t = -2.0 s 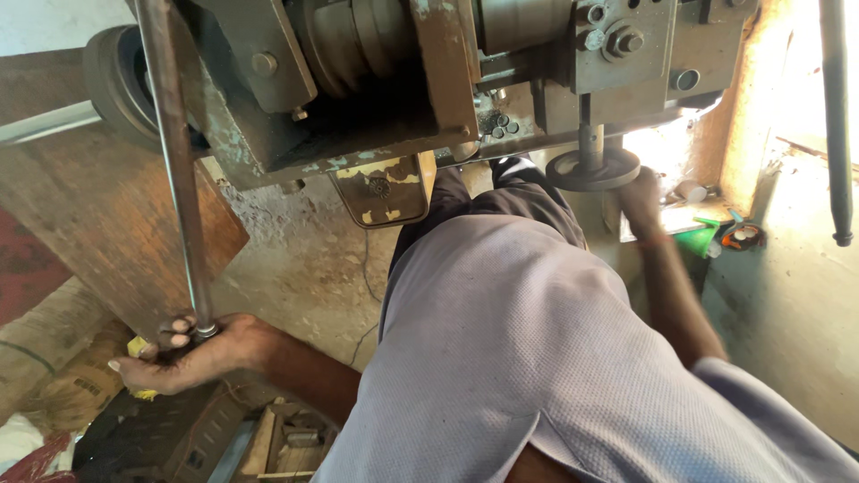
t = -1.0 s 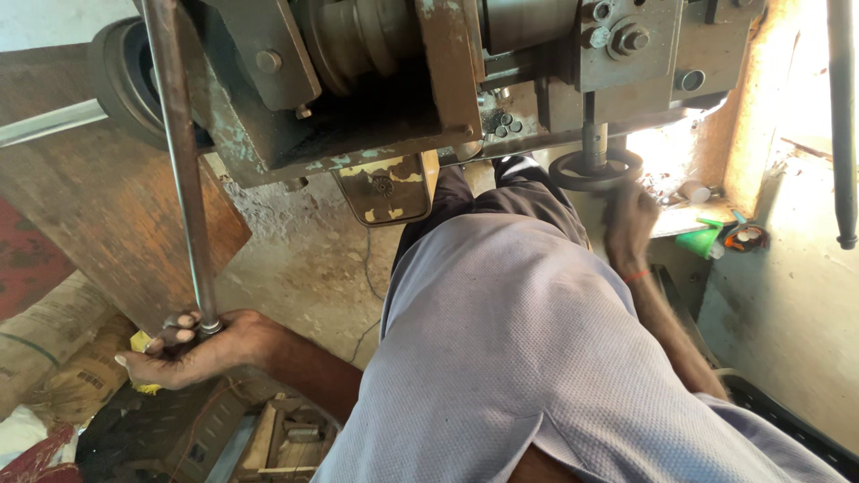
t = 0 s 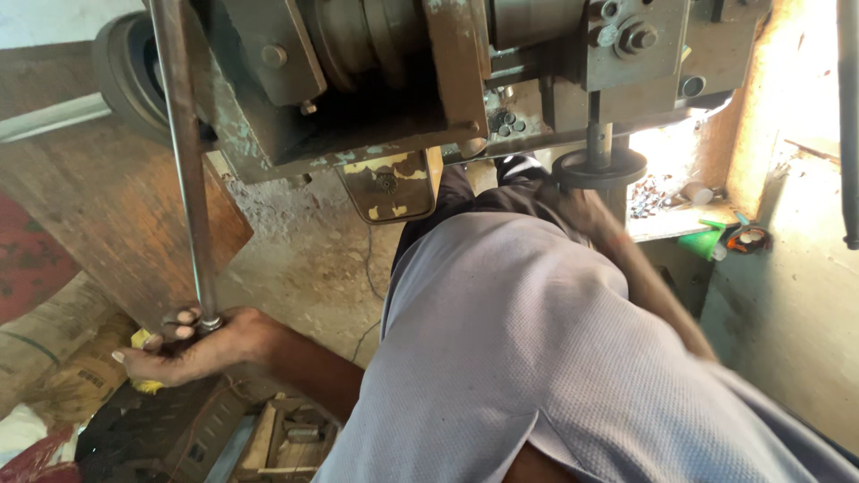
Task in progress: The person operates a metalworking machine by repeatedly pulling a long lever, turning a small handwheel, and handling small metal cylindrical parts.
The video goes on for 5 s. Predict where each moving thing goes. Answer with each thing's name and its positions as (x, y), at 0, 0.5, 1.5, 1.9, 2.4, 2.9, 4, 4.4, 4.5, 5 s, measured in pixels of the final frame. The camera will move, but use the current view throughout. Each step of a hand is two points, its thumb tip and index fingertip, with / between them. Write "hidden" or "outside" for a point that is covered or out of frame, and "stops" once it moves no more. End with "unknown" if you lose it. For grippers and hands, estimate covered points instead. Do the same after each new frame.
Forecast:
long steel lever: (188, 158) (188, 158) (188, 160) (184, 162) (190, 163) (188, 160) (190, 162) (207, 165) (205, 162) (190, 161)
left hand: (118, 358)/(153, 344) (116, 359)/(151, 347) (117, 360)/(157, 348) (124, 363)/(159, 348) (121, 359)/(153, 346) (121, 361)/(160, 351) (123, 361)/(159, 349) (147, 362)/(179, 344) (143, 361)/(174, 341) (119, 359)/(159, 348)
right hand: (558, 193)/(555, 188) (579, 186)/(568, 201) (563, 180)/(559, 190) (570, 195)/(566, 202) (569, 195)/(559, 199) (597, 181)/(581, 187) (616, 174)/(602, 182) (578, 170)/(574, 163) (580, 168)/(576, 166) (583, 183)/(577, 175)

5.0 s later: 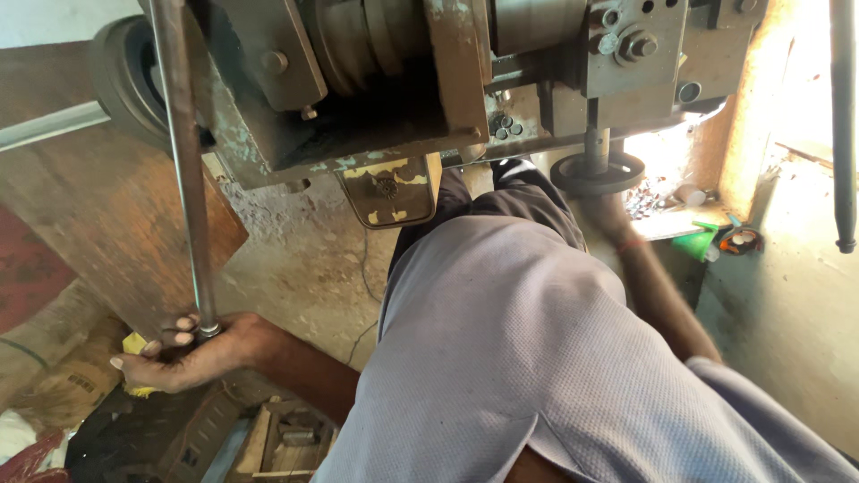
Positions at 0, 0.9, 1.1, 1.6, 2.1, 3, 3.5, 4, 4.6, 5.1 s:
left hand: (115, 363)/(156, 352) (121, 365)/(159, 349) (118, 363)/(154, 347) (132, 364)/(162, 342) (118, 367)/(157, 353) (119, 365)/(157, 351) (118, 365)/(155, 348) (138, 366)/(158, 343) (114, 365)/(152, 354) (115, 364)/(155, 353)
right hand: (581, 185)/(575, 177) (645, 170)/(612, 192) (556, 184)/(558, 197) (561, 189)/(561, 180) (595, 192)/(579, 192) (671, 158)/(621, 174) (553, 185)/(557, 191) (564, 192)/(563, 190) (600, 176)/(587, 168) (666, 162)/(615, 161)

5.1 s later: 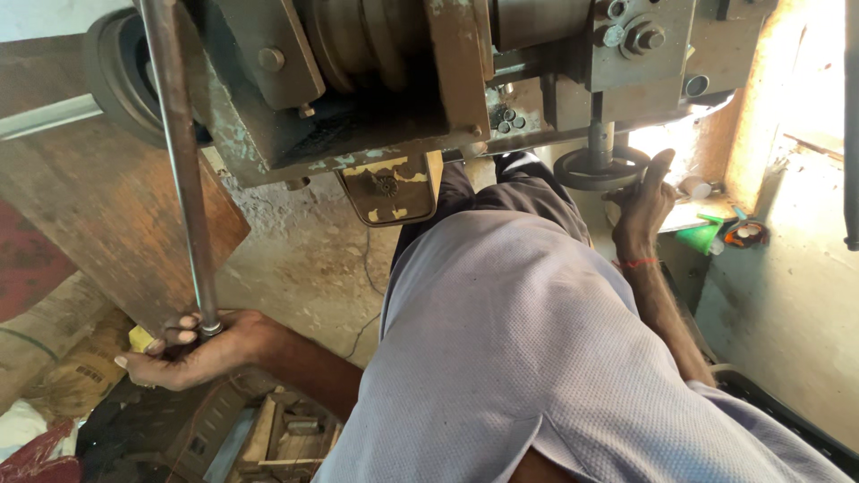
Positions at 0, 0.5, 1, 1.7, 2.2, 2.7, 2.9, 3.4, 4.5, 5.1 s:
right hand: (674, 157)/(622, 156) (667, 160)/(621, 179) (612, 186)/(600, 190) (588, 187)/(574, 184) (607, 174)/(606, 172) (684, 151)/(622, 168) (635, 164)/(604, 192) (604, 193)/(587, 200) (610, 172)/(587, 185) (681, 155)/(631, 191)

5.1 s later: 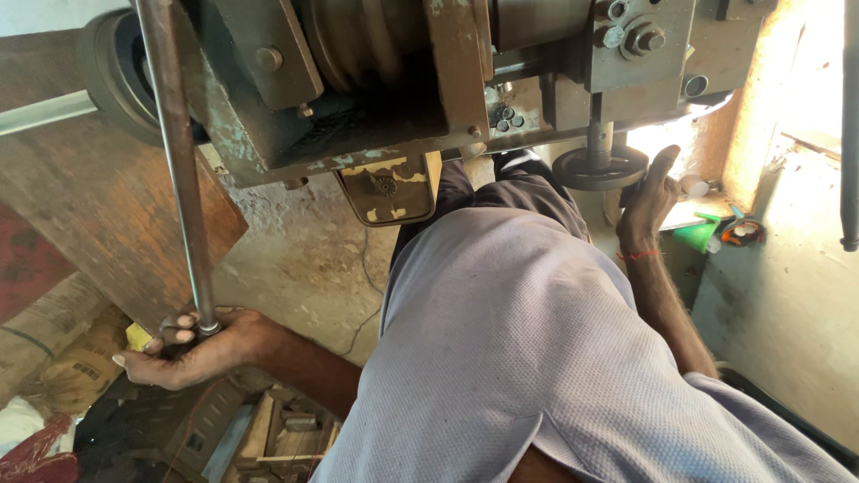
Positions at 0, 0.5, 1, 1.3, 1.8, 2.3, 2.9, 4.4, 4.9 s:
long steel lever: (181, 161) (184, 159) (199, 161) (183, 159) stops
left hand: (118, 362)/(159, 349) (125, 363)/(154, 343) (141, 360)/(172, 343) (118, 357)/(154, 344) (113, 360)/(154, 349) (119, 358)/(158, 346) (125, 363)/(142, 339) (112, 363)/(151, 349) (114, 360)/(152, 345)
right hand: (682, 155)/(632, 191) (611, 172)/(602, 175) (572, 169)/(578, 155) (593, 191)/(575, 195) (631, 170)/(605, 171) (691, 151)/(640, 184) (611, 180)/(599, 180) (671, 154)/(615, 157) (572, 173)/(571, 180)

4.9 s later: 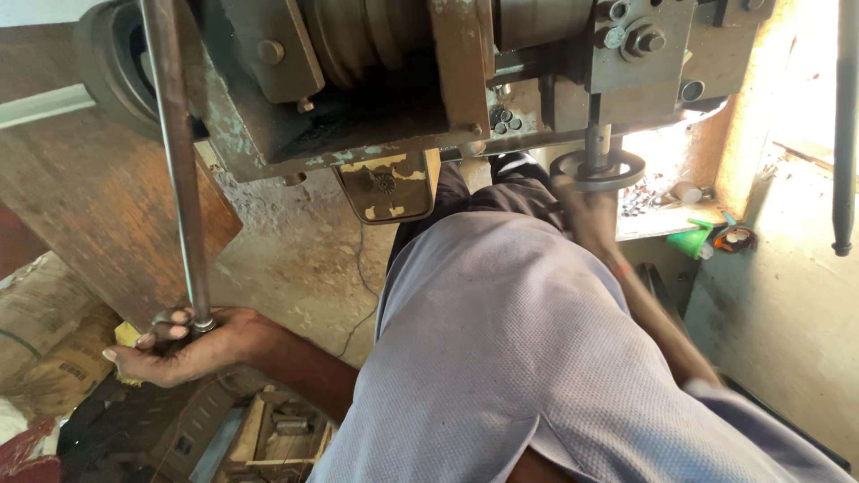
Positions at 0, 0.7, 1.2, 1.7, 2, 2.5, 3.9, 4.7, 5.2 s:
left hand: (111, 357)/(149, 342) (137, 359)/(151, 331) (102, 354)/(143, 343) (106, 356)/(148, 340) stops
right hand: (572, 175)/(570, 182) (573, 162)/(573, 157) (583, 176)/(577, 170) (666, 163)/(616, 158) (673, 153)/(616, 169) (571, 169)/(566, 173) (647, 166)/(605, 173) (590, 170)/(577, 194) (565, 197)/(561, 199)

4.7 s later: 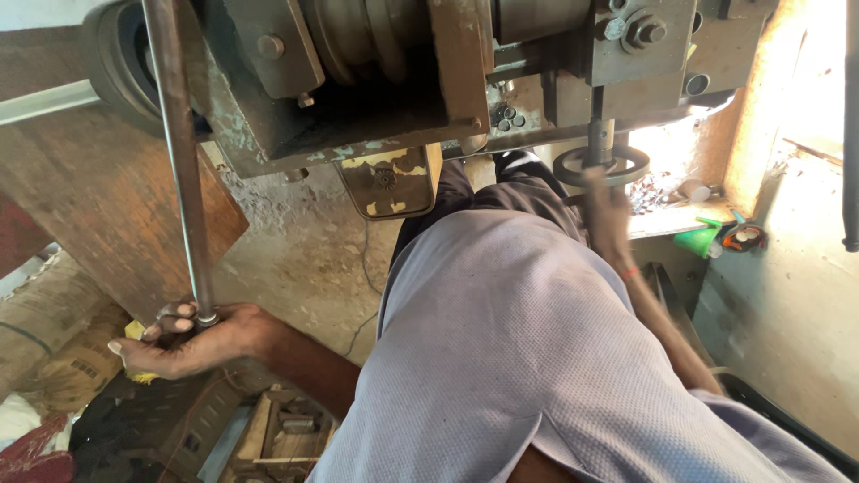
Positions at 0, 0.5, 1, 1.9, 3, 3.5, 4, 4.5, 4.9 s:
right hand: (593, 169)/(580, 194) (568, 197)/(565, 199) (575, 197)/(566, 201) (683, 155)/(624, 175) (564, 192)/(559, 193) (588, 194)/(576, 195) (615, 179)/(598, 185) (679, 156)/(626, 185) (603, 173)/(588, 190)

